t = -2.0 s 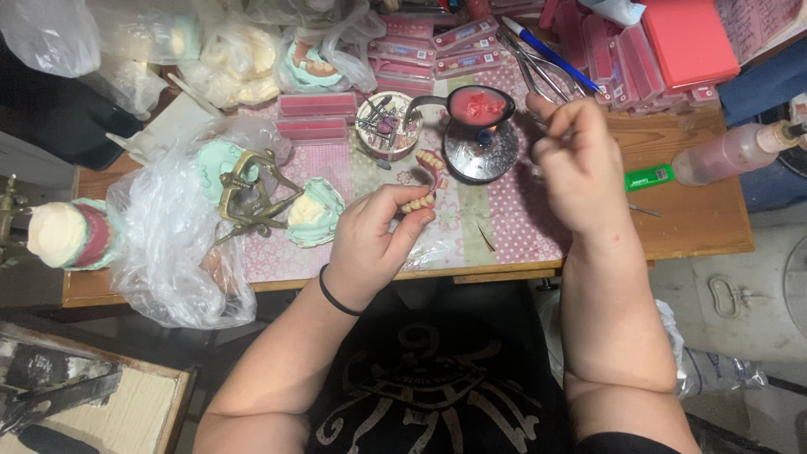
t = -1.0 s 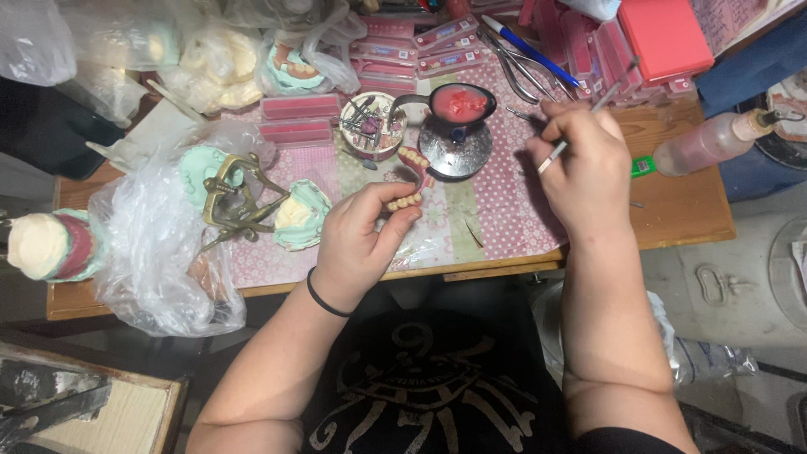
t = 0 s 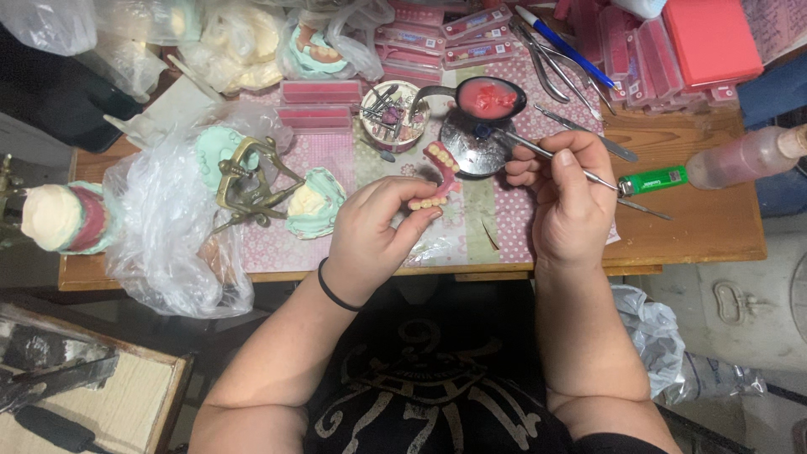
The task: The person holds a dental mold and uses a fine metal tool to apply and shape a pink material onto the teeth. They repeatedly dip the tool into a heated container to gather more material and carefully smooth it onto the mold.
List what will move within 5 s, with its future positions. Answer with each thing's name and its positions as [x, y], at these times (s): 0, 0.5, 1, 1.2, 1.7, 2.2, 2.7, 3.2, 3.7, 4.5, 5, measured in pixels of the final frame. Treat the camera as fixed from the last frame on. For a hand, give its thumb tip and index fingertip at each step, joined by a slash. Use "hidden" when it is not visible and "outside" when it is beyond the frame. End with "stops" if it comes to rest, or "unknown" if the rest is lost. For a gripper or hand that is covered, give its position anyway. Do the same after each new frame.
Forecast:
pink wax denture with teeth: [443, 177] [439, 181] [436, 180] [442, 184] [437, 199] [443, 197] [440, 194] [442, 187] [446, 195] [441, 190] [439, 190]
left hand: [438, 207]/[434, 190] [436, 207]/[429, 203] [433, 209]/[421, 208] [433, 213]/[423, 207] [437, 226]/[402, 200] [419, 212]/[392, 187] [423, 212]/[398, 192] [435, 224]/[411, 192] [439, 226]/[419, 203] [436, 220]/[419, 198] [435, 222]/[419, 195]

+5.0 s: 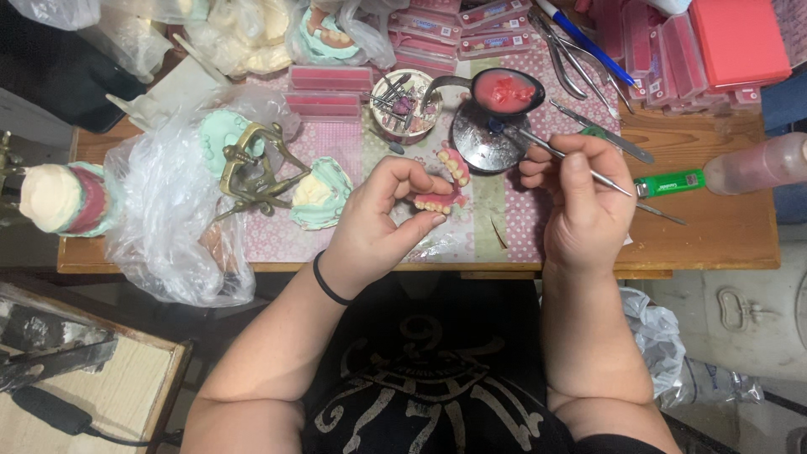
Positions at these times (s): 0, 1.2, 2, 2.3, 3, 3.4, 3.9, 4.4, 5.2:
pink wax denture with teeth: [450, 184] [451, 192] [450, 191] [449, 191] [450, 191] [448, 189] [450, 180] [447, 176] [440, 170]
metal wax spatula: [570, 161] [555, 218] [559, 218] [557, 217] [557, 217] [562, 210] [566, 159] stops
left hand: [444, 217]/[429, 188] [444, 223]/[435, 175] [446, 223]/[436, 174] [446, 223]/[437, 175] [445, 223]/[435, 174] [443, 220]/[433, 171] [448, 213]/[440, 183] [446, 206]/[441, 198] [442, 204]/[433, 195]
right hand: [575, 153]/[558, 142] [580, 224]/[550, 218] [586, 223]/[556, 217] [586, 223]/[555, 219] [587, 218]/[554, 216] [590, 210]/[561, 208] [569, 154]/[555, 141] [572, 154]/[556, 141] [592, 152]/[571, 153]

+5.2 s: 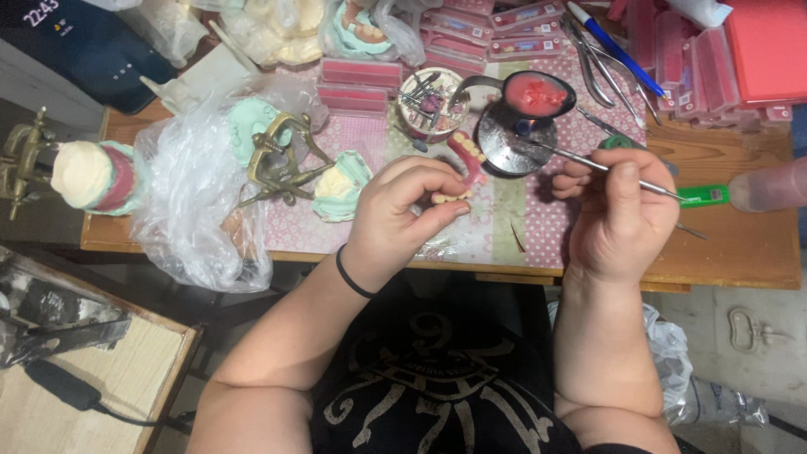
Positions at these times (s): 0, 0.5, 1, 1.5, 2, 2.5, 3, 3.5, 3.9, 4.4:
metal wax spatula: [599, 168] [616, 151] [613, 152] [613, 152] [571, 197] [565, 199] [565, 199] [569, 194] [571, 198] [581, 198]
left hand: [467, 203]/[459, 194] [460, 193]/[459, 179] [460, 192]/[459, 180] [464, 187]/[465, 175] [467, 192]/[460, 178] [466, 190]/[457, 178] [466, 192]/[456, 179] [465, 193]/[454, 179] [462, 193]/[452, 179] [456, 196]/[454, 177]
right hand: [624, 160]/[600, 160] [635, 145]/[612, 140] [632, 148]/[610, 141] [634, 154]/[613, 137] [582, 200]/[561, 191] [573, 208]/[556, 197] [574, 206]/[557, 193] [579, 202]/[560, 189] [577, 202]/[563, 192] [589, 199]/[576, 191]

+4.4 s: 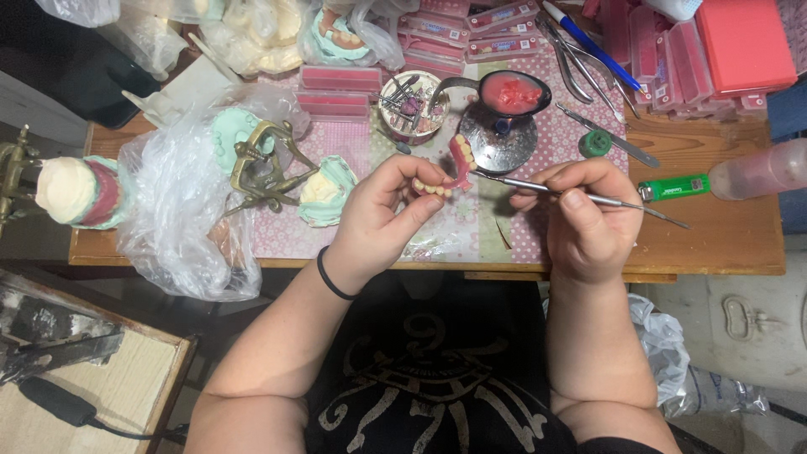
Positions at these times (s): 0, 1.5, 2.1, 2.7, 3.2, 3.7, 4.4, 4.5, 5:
metal wax spatula: [560, 193] [565, 198] [573, 161] [572, 163] [575, 165] [573, 167] [543, 217] stops
left hand: [438, 196]/[435, 178] [437, 202]/[441, 179] [444, 209]/[443, 175] [459, 218]/[449, 198] [454, 210]/[439, 189] [455, 205]/[436, 188] [453, 205]/[434, 194] stops
right hand: [567, 194]/[555, 186] [574, 199]/[565, 191] [585, 154]/[556, 138] [566, 158]/[555, 141] [569, 159]/[557, 141] [570, 162]/[558, 147] [537, 226]/[528, 213] stops

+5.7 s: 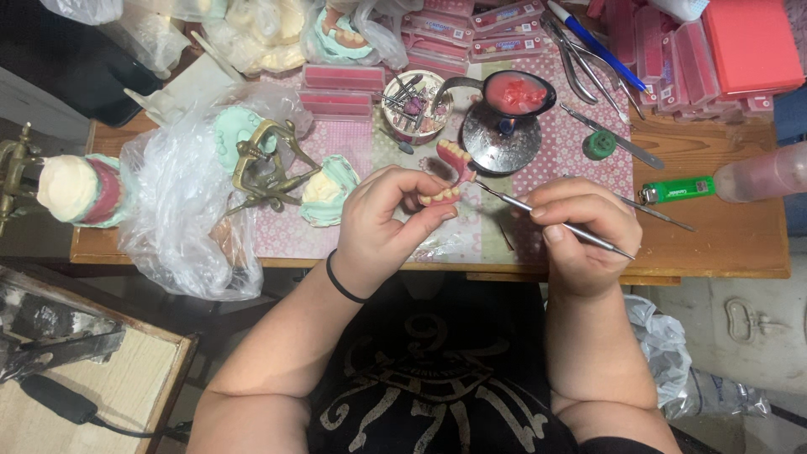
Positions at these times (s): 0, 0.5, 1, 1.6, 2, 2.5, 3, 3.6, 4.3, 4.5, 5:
pink wax denture with teeth: [454, 173] [455, 172] [457, 171] [459, 173] [465, 180] [465, 184] [465, 182] [454, 176] [446, 173] stops
metal wax spatula: [555, 221] [556, 222] [561, 220] [570, 184] [567, 166] [577, 178] [551, 226] [543, 228] [528, 245] stops
left hand: [451, 206]/[433, 191] [452, 206]/[434, 192] [451, 207]/[434, 191] [453, 207]/[438, 189] [458, 206]/[450, 192] [458, 206]/[445, 199] [455, 205]/[445, 200] [451, 205]/[434, 203] stops
right hand: [544, 228]/[537, 221] [548, 232]/[538, 224] [552, 227]/[543, 220] [557, 179]/[546, 165] [569, 160]/[551, 141] [580, 173]/[563, 163] [553, 237]/[535, 223] [543, 239]/[528, 224] [521, 254]/[508, 245] [520, 251]/[504, 240] [529, 257]/[511, 239]

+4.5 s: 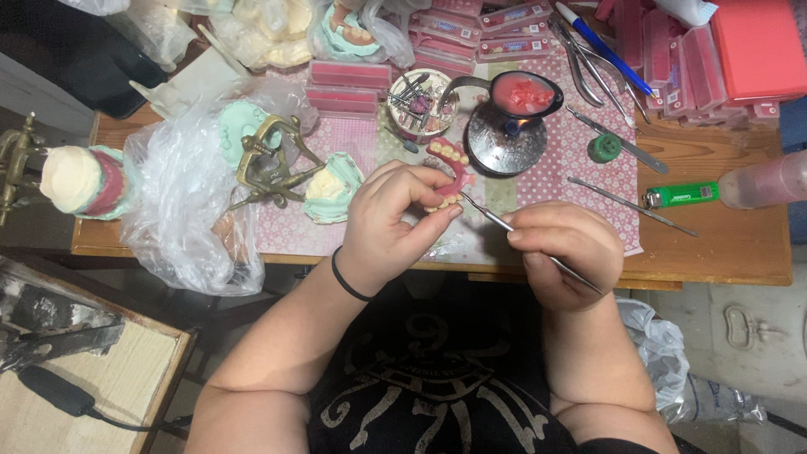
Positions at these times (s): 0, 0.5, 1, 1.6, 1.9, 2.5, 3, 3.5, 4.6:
pink wax denture with teeth: [454, 173] [453, 173] [456, 167] [455, 174] [455, 176] [455, 177] [457, 171] [471, 179] [479, 174]
metal wax spatula: [532, 245] [536, 242] [530, 243] [509, 241] [504, 241] [512, 247] [497, 199] [537, 190] [581, 167]
left hand: [458, 201]/[439, 204] [456, 206]/[436, 204] [449, 206]/[429, 191] [442, 194]/[426, 184] [442, 198]/[422, 187] [439, 199]/[414, 188] [448, 197]/[419, 188] [454, 235]/[426, 226] [467, 177]/[462, 163]
right hand: [525, 252]/[509, 240] [535, 258]/[516, 240] [538, 272]/[512, 235] [507, 280]/[492, 238] [495, 272]/[482, 235] [508, 276]/[492, 246] [439, 220]/[475, 218] [468, 193]/[514, 201] [576, 154]/[565, 142]

